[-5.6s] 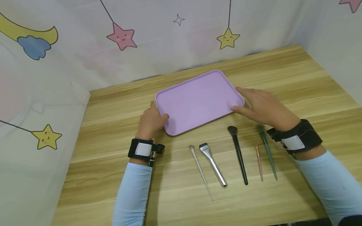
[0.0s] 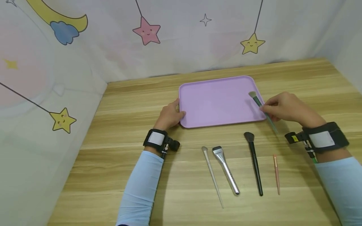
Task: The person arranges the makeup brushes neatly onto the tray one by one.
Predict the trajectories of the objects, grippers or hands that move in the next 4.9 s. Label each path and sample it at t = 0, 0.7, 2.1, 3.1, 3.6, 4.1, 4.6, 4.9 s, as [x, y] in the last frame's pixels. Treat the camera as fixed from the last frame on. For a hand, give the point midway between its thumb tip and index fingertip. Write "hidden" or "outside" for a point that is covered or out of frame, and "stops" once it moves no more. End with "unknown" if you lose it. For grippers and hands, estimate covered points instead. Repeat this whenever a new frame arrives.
green makeup brush: [265, 113] [262, 108] [257, 100] stops
right hand: [257, 109] [254, 105] [254, 101] [250, 115] [252, 123] [251, 129] [255, 139] [259, 143]

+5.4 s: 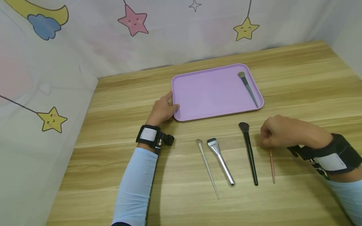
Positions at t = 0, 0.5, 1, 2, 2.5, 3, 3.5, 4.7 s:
small pink makeup brush: [272, 163] [274, 166] [271, 158] [256, 123] [257, 120] [253, 119] [249, 113] [243, 106]
right hand: [260, 144] [264, 153] [263, 152] [250, 123] [250, 117] [246, 115] [242, 109] [237, 103]

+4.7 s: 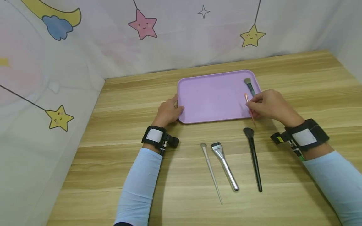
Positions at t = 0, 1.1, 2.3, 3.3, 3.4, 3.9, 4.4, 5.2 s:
small pink makeup brush: [250, 110] [244, 104] stops
right hand: [243, 107] [240, 103] [243, 102] [241, 113] [242, 114] [244, 120] [246, 129] [249, 141]

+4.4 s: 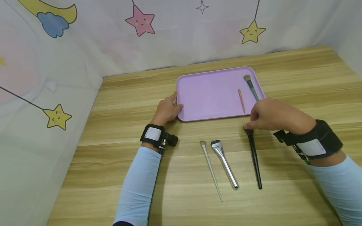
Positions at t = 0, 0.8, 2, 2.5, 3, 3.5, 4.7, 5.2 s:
black makeup brush: [255, 157] [255, 157] [254, 154] [251, 144] [246, 132] [241, 126] [237, 115] [236, 113]
right hand: [245, 128] [248, 140] [248, 147] [244, 141] [241, 131] [236, 124] [232, 114] [230, 112]

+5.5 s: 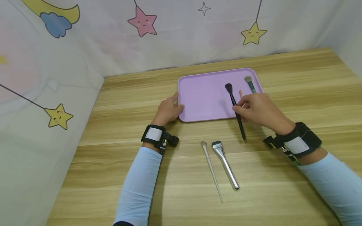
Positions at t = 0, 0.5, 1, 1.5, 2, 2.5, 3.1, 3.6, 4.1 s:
black makeup brush: [236, 111] [236, 108] [235, 106] [235, 102] [233, 99] [230, 98] [229, 96] [228, 97] [226, 97]
right hand: [231, 110] [232, 108] [231, 106] [230, 102] [228, 99] [225, 98] [225, 97] [223, 96] [223, 100]

